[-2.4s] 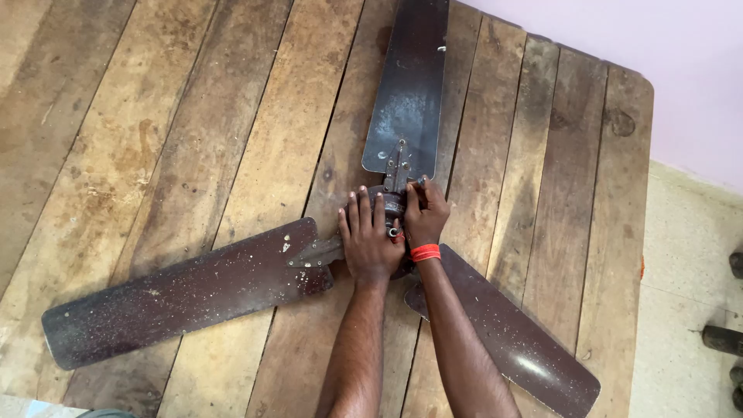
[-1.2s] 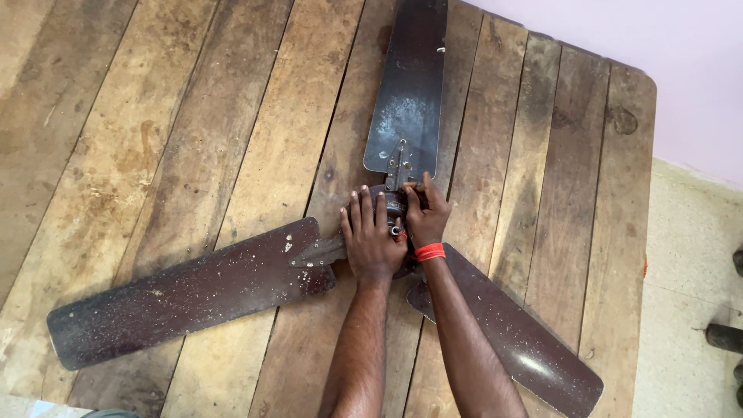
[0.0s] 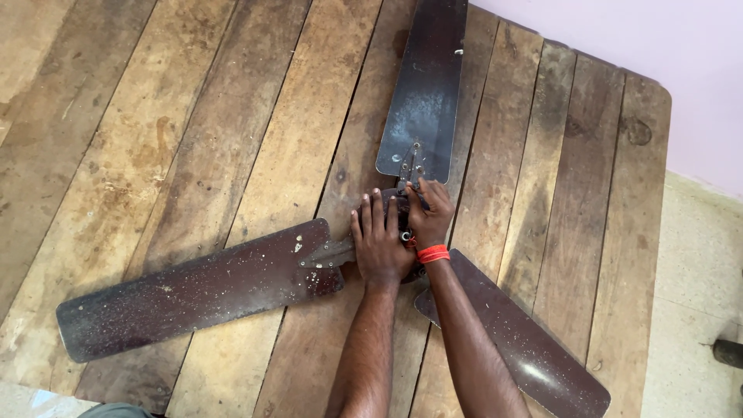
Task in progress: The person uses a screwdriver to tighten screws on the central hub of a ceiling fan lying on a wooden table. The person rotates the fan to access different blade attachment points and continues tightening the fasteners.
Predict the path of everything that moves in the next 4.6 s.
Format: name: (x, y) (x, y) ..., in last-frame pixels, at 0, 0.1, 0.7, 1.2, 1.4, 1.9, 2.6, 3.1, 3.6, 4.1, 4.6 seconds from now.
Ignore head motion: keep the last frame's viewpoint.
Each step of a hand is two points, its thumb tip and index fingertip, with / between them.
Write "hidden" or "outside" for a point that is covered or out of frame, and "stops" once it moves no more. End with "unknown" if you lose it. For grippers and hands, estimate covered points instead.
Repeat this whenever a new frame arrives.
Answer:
small screwdriver: (419, 196) (419, 197) (415, 192) (419, 192) (418, 192) (417, 193) (412, 191) (415, 189) (422, 186) (434, 190) (434, 189)
right hand: (409, 188)/(416, 177) (409, 188)/(417, 176) (408, 187)/(413, 171) (405, 186)/(413, 180) (406, 187)/(410, 182) (407, 186)/(411, 181) (402, 187)/(408, 172) (406, 186)/(409, 180) (419, 182)/(421, 171) (432, 187)/(437, 184) (428, 186)/(434, 186)

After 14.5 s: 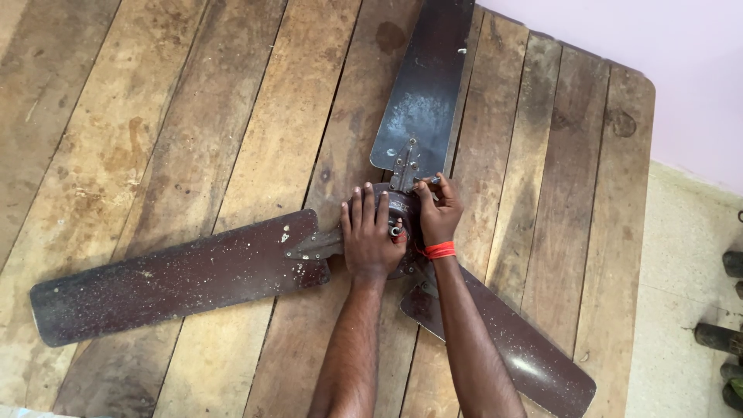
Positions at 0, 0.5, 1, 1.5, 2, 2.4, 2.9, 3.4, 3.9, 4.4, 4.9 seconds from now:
small screwdriver: (430, 180) (430, 180) (423, 184) (433, 187) (430, 206) (432, 170) (421, 170) (419, 170) (431, 173) (421, 172) (426, 177)
brown three-blade ceiling fan: (389, 230) (388, 230) (389, 232) (391, 231) (390, 215) (386, 212) (383, 214) (381, 215) (379, 213) (377, 215) (387, 221)
left hand: (398, 222)/(382, 191) (400, 227)/(383, 193) (400, 227)/(382, 193) (400, 223)/(384, 191) (406, 225)/(391, 179) (375, 241)/(391, 171) (375, 239)/(400, 172) (374, 226)/(399, 170) (371, 228)/(396, 175) (369, 221)/(398, 173) (381, 246)/(377, 188)
right hand: (423, 183)/(427, 174) (422, 185)/(425, 178) (414, 186)/(421, 181) (429, 182)/(427, 184) (426, 204)/(426, 200) (428, 167)/(441, 151) (418, 168)/(427, 156) (412, 170)/(431, 150) (429, 170)/(446, 159) (423, 173)/(435, 159) (428, 174)/(435, 164)

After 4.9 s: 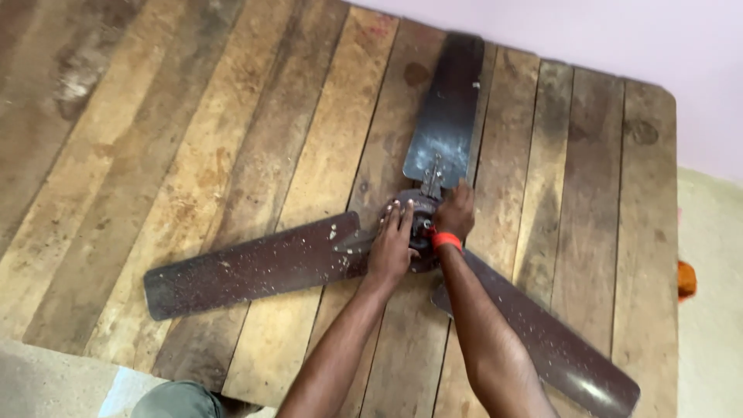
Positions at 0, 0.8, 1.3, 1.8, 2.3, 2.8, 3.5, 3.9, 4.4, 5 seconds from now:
small screwdriver: (453, 193) (458, 202) (462, 182) (457, 179) (456, 178) (453, 179) (435, 228) (486, 191) (462, 178) (458, 180)
left hand: (416, 254)/(408, 201) (418, 299)/(410, 263) stops
right hand: (453, 190)/(460, 181) (456, 193)/(457, 185) (456, 177)/(462, 171) (452, 174)/(461, 167) (453, 174)/(461, 165) (454, 177)/(451, 165) (437, 234)/(439, 223) (477, 188)/(483, 184) (456, 171)/(461, 170) (450, 174)/(458, 176)

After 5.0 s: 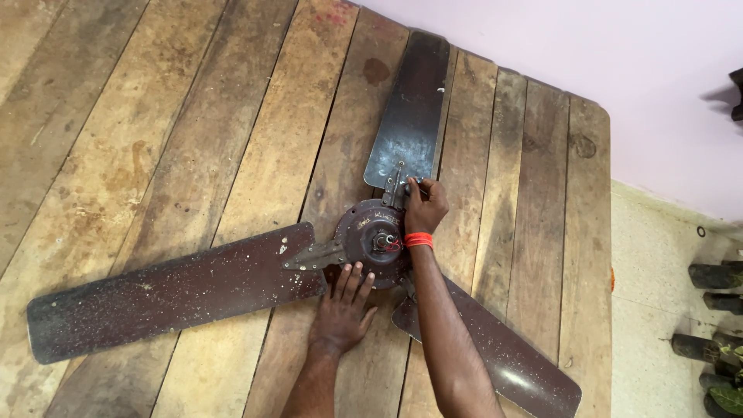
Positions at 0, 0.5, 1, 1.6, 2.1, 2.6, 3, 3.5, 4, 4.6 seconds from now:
small screwdriver: (419, 186) (418, 181) (416, 182) (416, 181) (417, 185) (413, 191) (415, 192) (412, 189) (406, 190) (404, 189)
right hand: (412, 179)/(420, 181) (414, 179)/(422, 165) (413, 180)/(420, 166) (412, 180)/(419, 168) (413, 182)/(421, 171) (408, 186)/(418, 176) (408, 188)/(419, 177) (406, 186)/(413, 178) (397, 186)/(405, 182) (398, 186)/(405, 179)

